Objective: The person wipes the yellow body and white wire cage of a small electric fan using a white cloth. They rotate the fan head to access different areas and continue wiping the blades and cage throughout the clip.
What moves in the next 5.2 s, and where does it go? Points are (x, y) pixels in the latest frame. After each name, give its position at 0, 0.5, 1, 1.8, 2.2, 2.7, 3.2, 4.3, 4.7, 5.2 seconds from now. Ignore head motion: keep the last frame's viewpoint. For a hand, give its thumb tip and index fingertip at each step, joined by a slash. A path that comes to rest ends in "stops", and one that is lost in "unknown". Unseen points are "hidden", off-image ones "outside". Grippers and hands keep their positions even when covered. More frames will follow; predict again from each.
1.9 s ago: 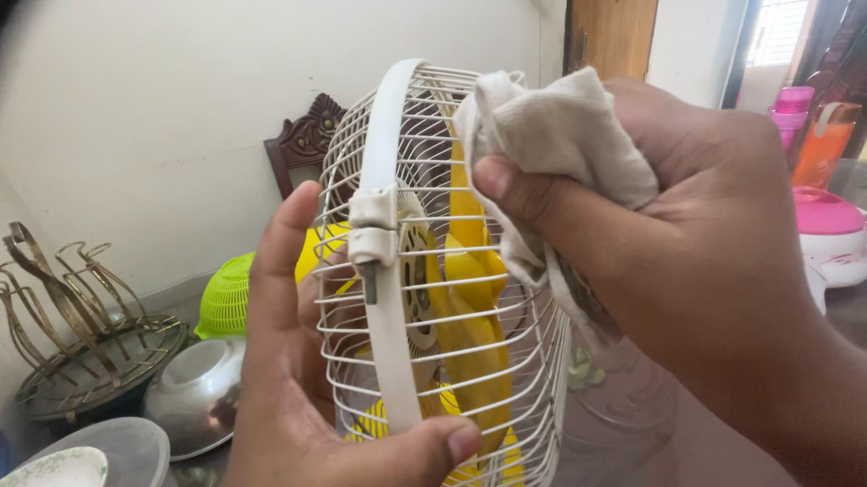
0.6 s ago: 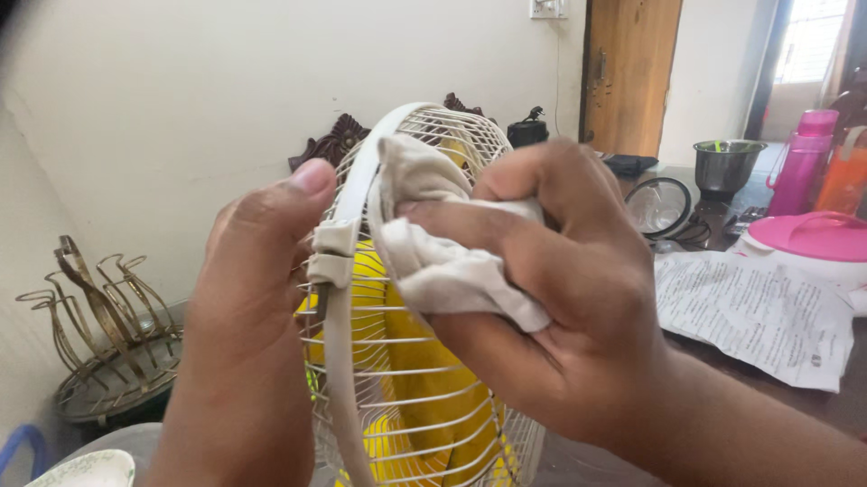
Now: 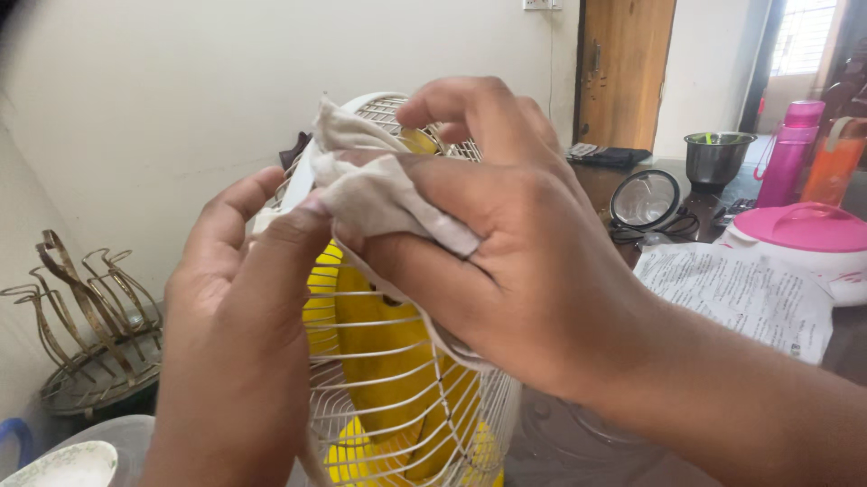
yellow electric fan with white wire cage: (393, 304) (382, 308) (388, 306) (381, 308) (375, 307) (385, 298) (395, 297) (377, 297) (390, 304) (366, 299)
white cloth: (386, 196) (434, 224) (430, 216) (442, 237) (413, 222) (481, 262) (405, 185) (509, 191) (415, 153) (474, 181)
left hand: (306, 209)/(293, 171) (314, 212)/(308, 163) (322, 216)/(316, 175) (313, 225)/(315, 177) (313, 216)/(314, 171) (318, 222)/(304, 177) (334, 220)/(317, 171) (341, 221)/(290, 168) (364, 233)/(301, 179) (306, 228)/(295, 176)
right hand: (373, 254)/(357, 194) (410, 263)/(397, 202) (416, 271)/(402, 202) (430, 292)/(420, 206) (398, 277)/(388, 189) (464, 298)/(454, 216) (397, 216)/(391, 183) (468, 183)/(459, 184) (379, 173)/(373, 154) (428, 190)/(426, 177)

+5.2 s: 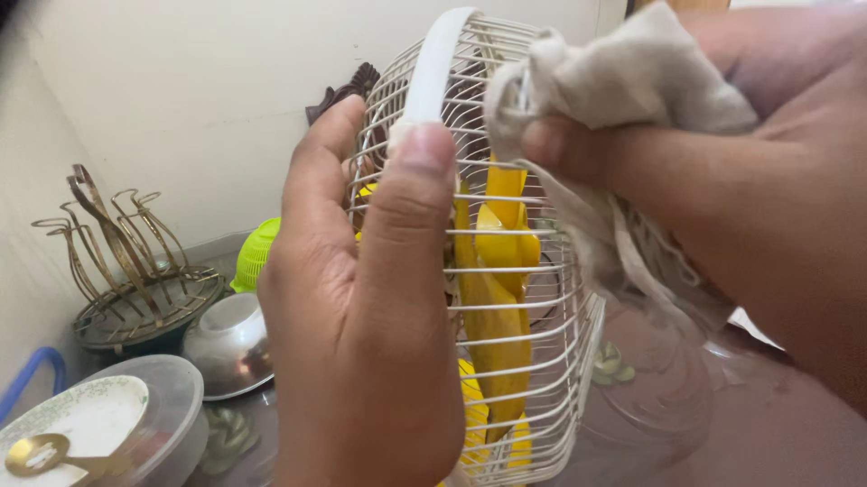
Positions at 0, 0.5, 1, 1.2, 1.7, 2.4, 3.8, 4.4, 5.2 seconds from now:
yellow electric fan with white wire cage: (471, 257) (449, 246) (460, 250) (459, 254) (469, 256) (470, 263) (485, 250) (469, 242) (488, 234)
white cloth: (610, 122) (637, 165) (592, 155) (644, 169) (554, 185) (536, 214) (607, 272) (557, 327) (543, 344)
left hand: (428, 150)/(386, 99) (408, 132)/(372, 106) (419, 131)/(382, 107) (395, 119)/(382, 103) (408, 146)/(378, 112) (421, 128)/(395, 106) (406, 124)/(391, 105) (418, 111)/(400, 98) (418, 129)/(384, 110)
right hand: (549, 129)/(539, 116) (601, 164)/(584, 154) (553, 155)/(543, 145) (584, 180)/(574, 158) (523, 226)/(530, 182) (507, 260)/(533, 207) (573, 341)/(587, 254) (521, 403)/(536, 291) (555, 428)/(538, 310)

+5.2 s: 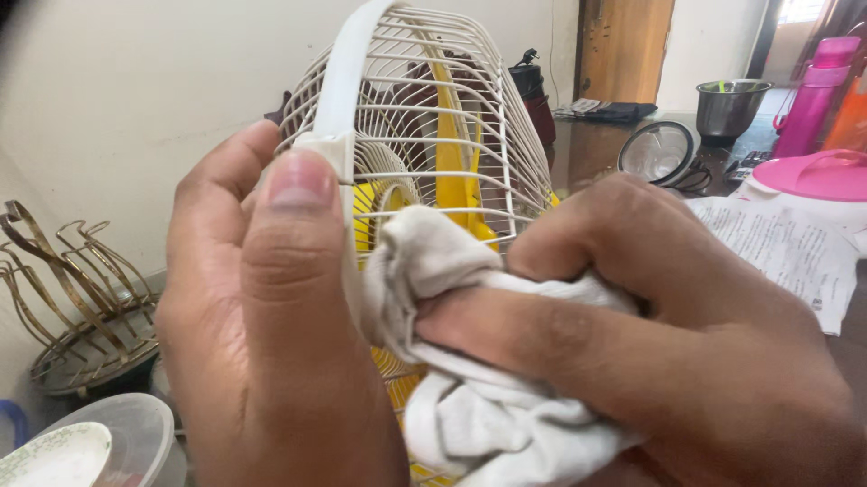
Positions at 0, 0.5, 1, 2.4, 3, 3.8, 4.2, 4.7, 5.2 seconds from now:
yellow electric fan with white wire cage: (406, 243) (414, 250) (401, 237) (424, 261) (404, 274) (397, 271) (397, 276) (392, 272) (394, 269)
white cloth: (474, 352) (544, 350) (425, 385) (621, 208) (460, 168) (473, 157) (498, 169) (517, 190) (511, 177)
left hand: (288, 143)/(287, 122) (279, 158)/(300, 126) (159, 107)/(302, 129) (342, 163)/(292, 127) (349, 195)/(295, 127) (357, 202)/(277, 132) (341, 194)/(273, 122) (341, 205)/(267, 139) (296, 165)/(257, 99)
right hand: (491, 440)/(467, 317) (560, 411)/(508, 304) (479, 453)/(395, 320) (583, 212)/(586, 184) (462, 223)/(468, 183) (452, 188)/(462, 141) (439, 183)/(469, 171) (477, 196)/(489, 195) (461, 199)/(479, 194)

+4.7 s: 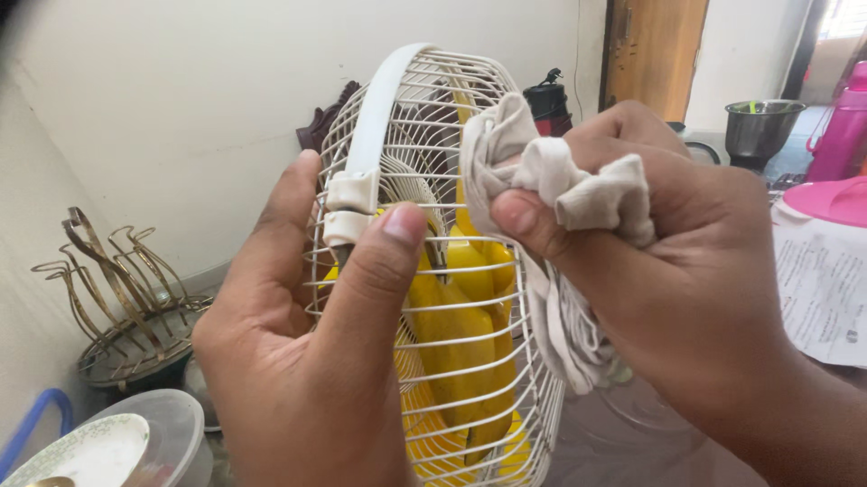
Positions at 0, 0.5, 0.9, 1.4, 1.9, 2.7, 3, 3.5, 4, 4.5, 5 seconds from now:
yellow electric fan with white wire cage: (433, 277) (435, 275) (401, 281) (384, 291) (393, 283) (373, 288) (383, 298) (377, 296) (386, 289) (386, 281) (373, 282)
white cloth: (549, 210) (544, 198) (630, 172) (571, 138) (573, 163) (546, 175) (529, 150) (528, 171) (543, 256) (584, 240) (561, 248)
left hand: (397, 217)/(331, 157) (365, 183)/(326, 123) (203, 233)/(252, 192) (179, 188)/(207, 140) (350, 94)/(321, 122) (300, 91)/(303, 116) (326, 124)/(295, 109) (350, 148)/(301, 115) (355, 136)/(299, 117) (319, 118)/(292, 103) (324, 118)/(297, 97)
right hand: (512, 214)/(522, 213) (499, 216)/(514, 212) (606, 139)/(607, 138) (521, 120)/(550, 117) (528, 149)/(556, 130) (512, 203)/(505, 125) (489, 148)/(513, 155) (482, 165)/(482, 180) (486, 227)/(442, 157) (509, 161)/(452, 128) (500, 154)/(444, 139)

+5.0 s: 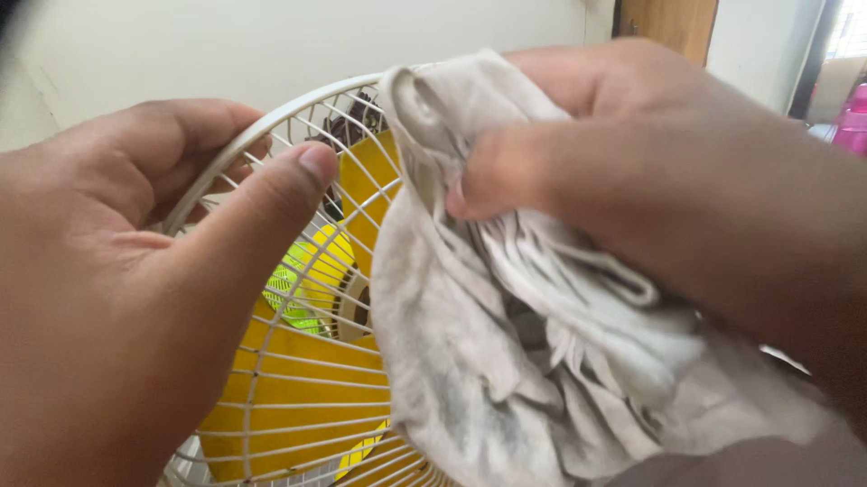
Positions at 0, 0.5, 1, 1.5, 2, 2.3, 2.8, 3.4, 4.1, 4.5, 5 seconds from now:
yellow electric fan with white wire cage: (359, 308) (363, 301) (361, 300) (365, 294) (353, 296) (330, 296) (352, 307) (402, 311) (408, 305) (391, 307) (404, 302)
white cloth: (535, 277) (568, 289) (540, 259) (505, 265) (488, 276) (495, 275) (512, 308) (594, 235) (542, 333) (539, 191) (528, 372)
left hand: (311, 159)/(289, 136) (318, 153)/(291, 129) (317, 150)/(289, 136) (309, 131)/(283, 129) (312, 122)/(286, 116) (326, 137)/(298, 124) (324, 155)/(288, 136) (362, 196)/(258, 145) (340, 192)/(287, 165) (329, 191)/(292, 161) (314, 189)/(290, 166)
right hand: (474, 191)/(426, 173) (522, 213)/(466, 153) (504, 184)/(456, 148) (468, 229)/(394, 123) (484, 263)/(414, 159) (409, 168)/(372, 183) (460, 228)/(387, 206) (593, 179)/(552, 159) (535, 389)/(532, 306) (530, 242)/(534, 144) (495, 423)/(501, 362)

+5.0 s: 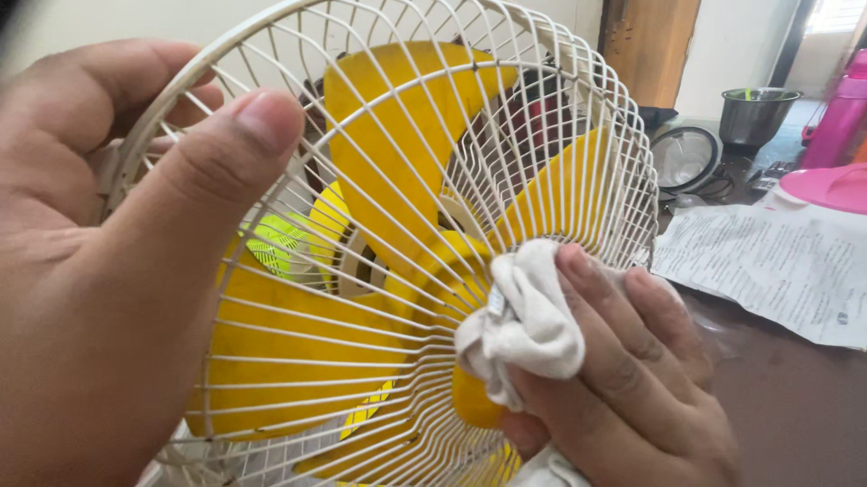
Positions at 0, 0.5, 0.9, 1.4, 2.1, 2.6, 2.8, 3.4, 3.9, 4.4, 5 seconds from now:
yellow electric fan with white wire cage: (386, 257) (370, 250) (386, 261) (374, 265) (405, 251) (402, 248) (385, 243) (388, 258) (387, 242) (372, 252) (371, 244)
white cloth: (528, 331) (457, 213) (501, 326) (476, 183) (551, 327) (491, 238) (509, 317) (478, 167) (510, 315) (386, 141) (456, 248)
left hand: (263, 110)/(237, 92) (271, 114)/(224, 89) (292, 120)/(242, 89) (306, 114)/(253, 87) (345, 183)/(211, 73) (337, 228)/(180, 78) (314, 216)/(170, 96) (323, 203)/(191, 138) (323, 199)/(201, 138) (316, 196)/(187, 126) (303, 198)/(179, 141)
right hand: (493, 388)/(498, 321) (424, 322)/(440, 150) (455, 390)/(465, 288) (427, 259)/(439, 80) (489, 373)/(530, 267) (443, 316)/(470, 152) (463, 388)/(490, 265) (441, 237)/(530, 37) (479, 389)/(525, 249) (334, 121)/outside (439, 322)/(462, 138)

